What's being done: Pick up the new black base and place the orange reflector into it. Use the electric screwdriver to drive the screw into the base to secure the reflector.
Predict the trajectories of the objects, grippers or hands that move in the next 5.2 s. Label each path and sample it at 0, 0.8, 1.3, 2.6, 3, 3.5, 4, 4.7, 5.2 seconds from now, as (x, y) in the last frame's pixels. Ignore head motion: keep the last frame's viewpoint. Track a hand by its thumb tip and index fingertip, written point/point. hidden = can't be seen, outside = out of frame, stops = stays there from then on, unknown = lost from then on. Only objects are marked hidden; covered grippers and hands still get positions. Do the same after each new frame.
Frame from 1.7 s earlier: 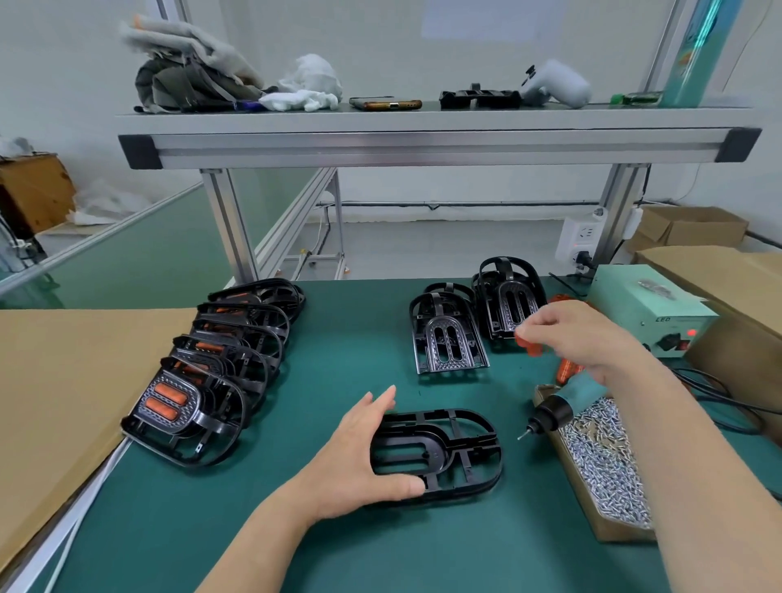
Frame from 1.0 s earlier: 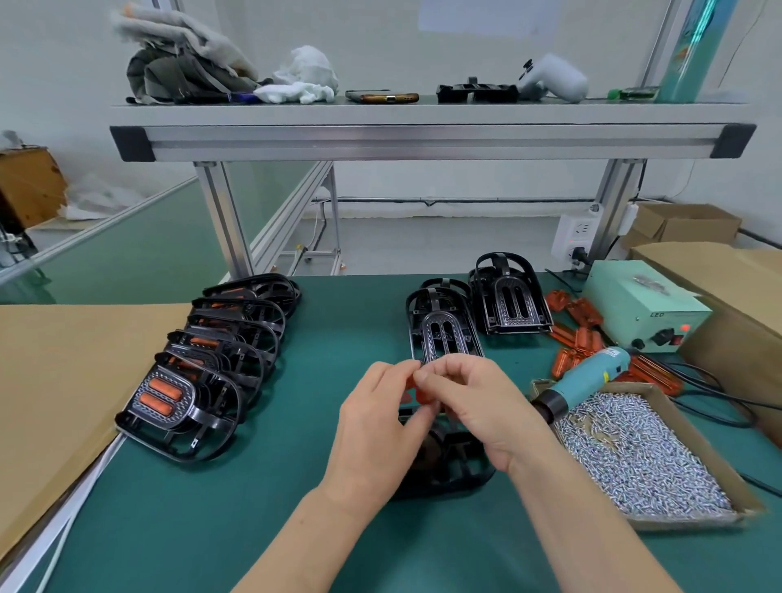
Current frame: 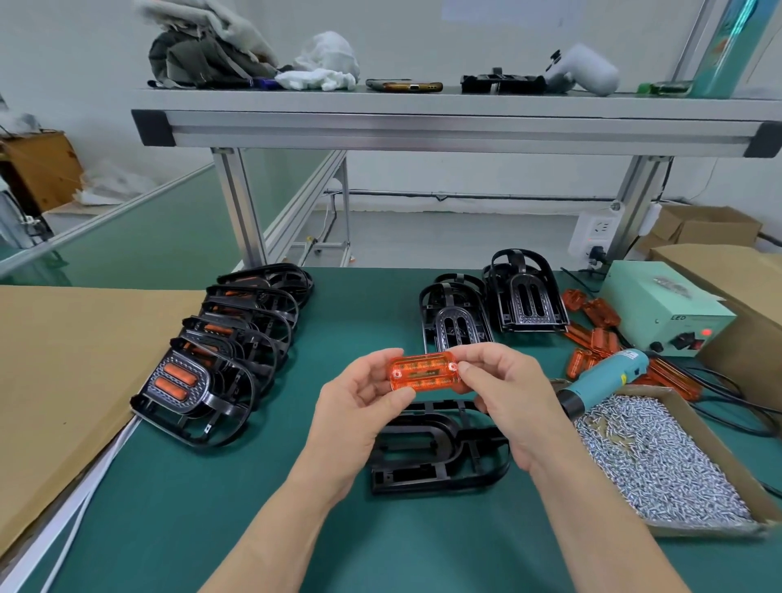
orange reflector: (425, 372) (422, 391) (409, 432) (426, 443) (429, 442) (441, 440) (379, 416) stops
small silver screw: hidden hidden hidden hidden hidden hidden (548, 377) (483, 387) hidden
left hand: (410, 394)/(403, 353) (401, 401)/(400, 366) (385, 438)/(390, 432) (437, 446)/(421, 452) (436, 442)/(418, 453) (440, 431)/(429, 441) (499, 415)/(516, 406) (476, 381)/(483, 385) (440, 419)/(449, 420)
right hand: (461, 366)/(445, 353) (449, 388)/(441, 385) (428, 414)/(422, 409) (529, 379)/(522, 388) (589, 431)/(579, 434) (580, 445)/(589, 451) (551, 375)/(547, 388) (519, 359)/(516, 397) (618, 364)/(609, 377)

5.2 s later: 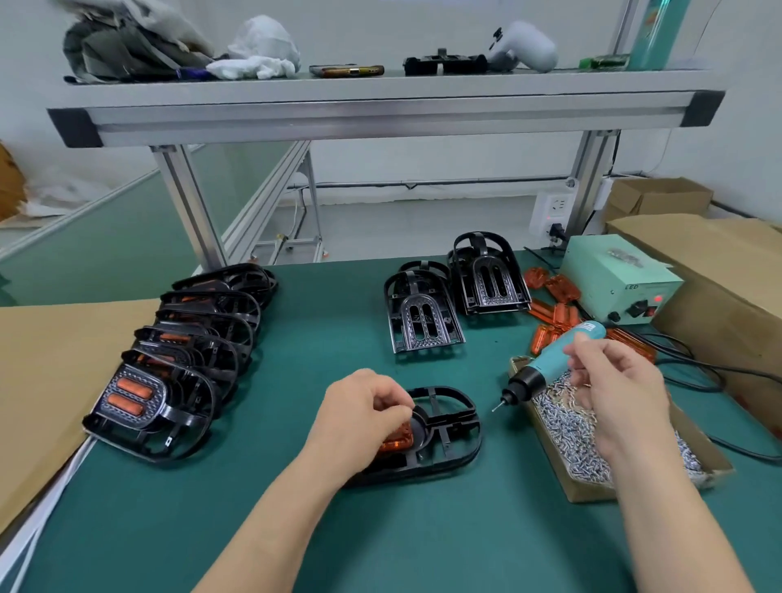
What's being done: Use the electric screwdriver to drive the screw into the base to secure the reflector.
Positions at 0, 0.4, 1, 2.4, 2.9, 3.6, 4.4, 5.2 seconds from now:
black pedal base: (414, 435) (401, 425) (370, 408) (370, 408) (370, 408) (370, 408) (404, 426) (403, 438)
teal electric screwdriver: (553, 361) (554, 360) (551, 358) (554, 319) (547, 322) (540, 330) (514, 290) (467, 308)
small silver screw: hidden hidden hidden (440, 416) (436, 420) (415, 415) (415, 402) hidden
left hand: (407, 408)/(414, 408) (400, 474)/(391, 361) (422, 454)/(436, 443) (445, 427)/(437, 398) (434, 430)/(429, 402) (407, 412)/(413, 400) (409, 464)/(366, 371) (421, 478)/(395, 440)
right hand: (574, 337)/(566, 351) (570, 338)/(591, 347) (544, 334)/(567, 342) (518, 286)/(535, 291) (511, 291)/(531, 295) (518, 293)/(532, 304) (487, 269)/(496, 281) (437, 293)/(448, 303)

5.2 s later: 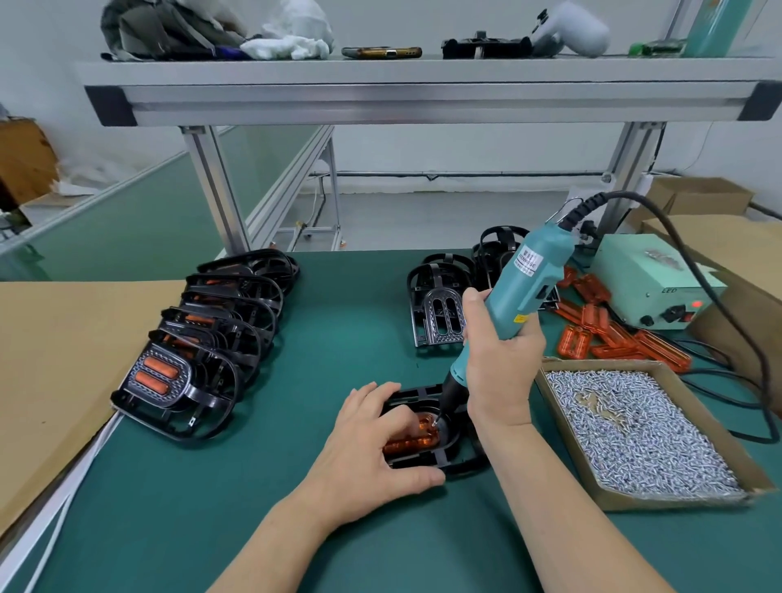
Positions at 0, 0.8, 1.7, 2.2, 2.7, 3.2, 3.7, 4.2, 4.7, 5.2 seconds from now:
black pedal base: (424, 433) (426, 436) (435, 433) stops
teal electric screwdriver: (511, 306) (481, 303) (611, 315) (610, 356) (619, 356) (619, 356) (619, 356) (619, 356) (619, 356) (602, 358)
small silver screw: hidden hidden hidden hidden hidden hidden (538, 379) (461, 371) (463, 377) (396, 387)
left hand: (441, 475)/(415, 434) (441, 477)/(417, 437) (439, 478)/(415, 439) (439, 479)/(415, 440) (437, 480)/(415, 438) (441, 479)/(417, 438) (460, 405)/(470, 398) (457, 383)/(467, 368) (462, 385)/(467, 378) (392, 391)/(393, 387)
right hand: (469, 288)/(480, 299) (440, 300)/(454, 316) (614, 289)/(605, 298) (597, 324)/(628, 349) (607, 374)/(610, 381) (574, 413)/(582, 415) (536, 378)/(542, 390) (461, 373)/(462, 387) (461, 377)/(485, 402) (576, 342)/(624, 345)

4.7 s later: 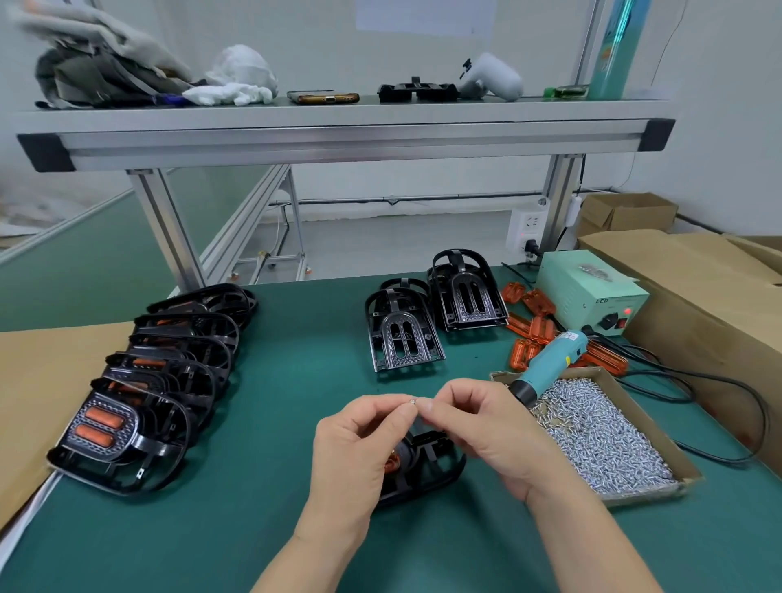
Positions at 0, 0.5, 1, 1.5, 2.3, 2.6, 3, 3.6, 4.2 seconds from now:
teal electric screwdriver: (546, 367) (545, 368) (543, 370) (548, 362) (508, 346) (485, 336) (471, 325) (473, 324) (478, 321)
small silver screw: (414, 400) (355, 415) (345, 426) (345, 425) (359, 429) (370, 436) (376, 435) (376, 430) (369, 431)
left hand: (414, 407)/(418, 400) (351, 419)/(351, 415) (343, 433)/(345, 424) (342, 433)/(346, 426) (357, 440)/(361, 429) (364, 446)/(371, 438) (367, 443)/(378, 440) (371, 437)/(379, 438) (363, 438)/(370, 437)
right hand: (412, 399)/(436, 422) (523, 355)/(567, 354) (527, 349)/(557, 361) (529, 343)/(533, 356) (484, 316)/(468, 319) (452, 306)/(463, 314) (441, 296)/(453, 303) (437, 300)/(451, 307) (447, 293)/(461, 304)

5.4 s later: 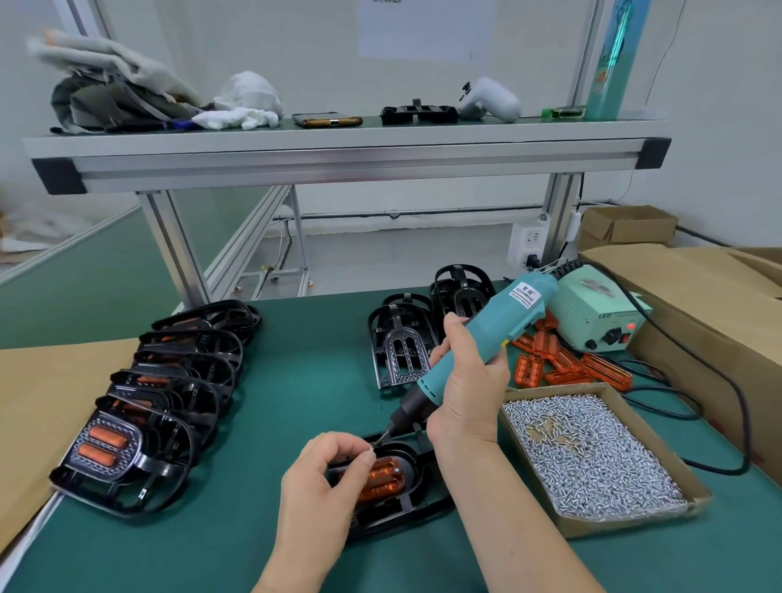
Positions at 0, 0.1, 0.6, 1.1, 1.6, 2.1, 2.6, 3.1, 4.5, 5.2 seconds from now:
black pedal base: (393, 481) (393, 481) (393, 481) (393, 481) (393, 481) (393, 481) (393, 481) (393, 480) (395, 479) (386, 434)
orange reflector: (375, 479) (375, 479) (375, 479) (375, 479) (375, 479) (375, 479) (375, 479) (375, 479) (375, 479) (358, 442)
teal electric screwdriver: (478, 344) (476, 343) (473, 354) (468, 345) (466, 351) (461, 347) (440, 337) (380, 348) (516, 326) (567, 392)
small silver screw: (371, 449) (373, 447) (367, 449) (365, 444) (364, 447) (360, 450) (352, 460) hidden hidden hidden
left hand: (368, 457)/(370, 453) (368, 455)/(372, 451) (361, 450)/(361, 463) (358, 450)/(359, 457) (361, 451)/(359, 462) (347, 447)/(344, 464) (381, 538)/(310, 410) (378, 538)/(302, 406) (376, 532)/(311, 410) (355, 470)/(314, 404)
right hand: (445, 316)/(458, 324) (444, 315)/(457, 324) (448, 328)/(458, 336) (437, 324)/(450, 329) (437, 327)/(450, 331) (430, 327)/(443, 331) (404, 323)/(418, 329) (345, 345)/(355, 349) (502, 297)/(508, 309) (546, 377)/(599, 383)

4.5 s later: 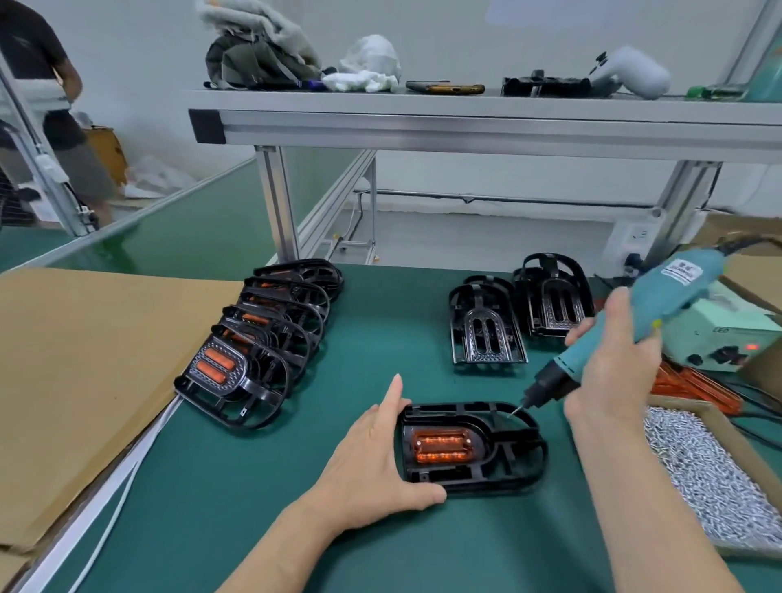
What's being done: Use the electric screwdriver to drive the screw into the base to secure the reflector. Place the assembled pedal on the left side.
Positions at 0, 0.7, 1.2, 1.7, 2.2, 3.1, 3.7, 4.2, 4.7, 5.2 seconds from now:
black pedal base: (470, 449) (469, 404) (461, 391) (363, 368) (229, 374) (220, 401) (220, 393) stops
orange reflector: (442, 446) (435, 408) (433, 408) (343, 356) (208, 361) (201, 387) (198, 379) stops
teal electric screwdriver: (629, 320) (662, 404) stops
black pedal base: (486, 324) (486, 324) (486, 324) (486, 324) (486, 324) (486, 324) (497, 333) (435, 383) (449, 417) (455, 419)
left hand: (445, 492)/(395, 369) (438, 430)/(397, 364) (411, 368)/(415, 388) (353, 398)/(366, 424) (200, 407)/(227, 444) (190, 420)/(192, 441) (219, 421)/(210, 447) (288, 390)/(271, 431) (381, 378)/(389, 365) (463, 457)/(431, 368)
right hand: (617, 288)/(620, 302) (640, 383)/(703, 402) (508, 371)/(503, 346) (424, 367)/(422, 376) (401, 388)/(395, 389) (448, 375)/(476, 343) (496, 322)/(488, 329) (411, 416)/(403, 414) (370, 452)/(375, 411) (537, 341)/(538, 341)

